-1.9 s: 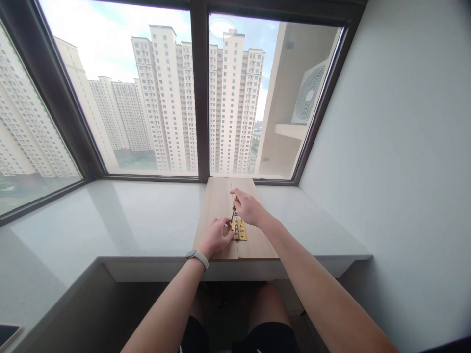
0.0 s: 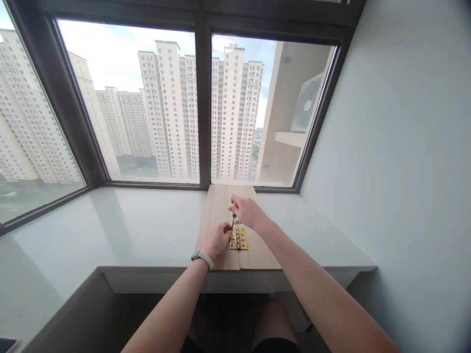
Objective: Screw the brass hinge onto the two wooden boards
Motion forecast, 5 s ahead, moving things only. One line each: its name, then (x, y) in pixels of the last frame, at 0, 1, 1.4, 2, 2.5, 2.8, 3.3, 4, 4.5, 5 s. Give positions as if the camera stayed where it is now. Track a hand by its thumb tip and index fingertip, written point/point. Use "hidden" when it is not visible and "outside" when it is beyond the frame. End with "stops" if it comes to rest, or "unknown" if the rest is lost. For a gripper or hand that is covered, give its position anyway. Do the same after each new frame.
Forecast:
left hand: (232, 231)/(233, 232) (232, 231)/(234, 234) (232, 231)/(233, 233) (232, 231)/(233, 233) (232, 231)/(233, 234) (232, 231)/(234, 233) (230, 229)/(233, 231) (227, 235)/(233, 233) (240, 245)/(235, 228) (240, 249)/(234, 228)

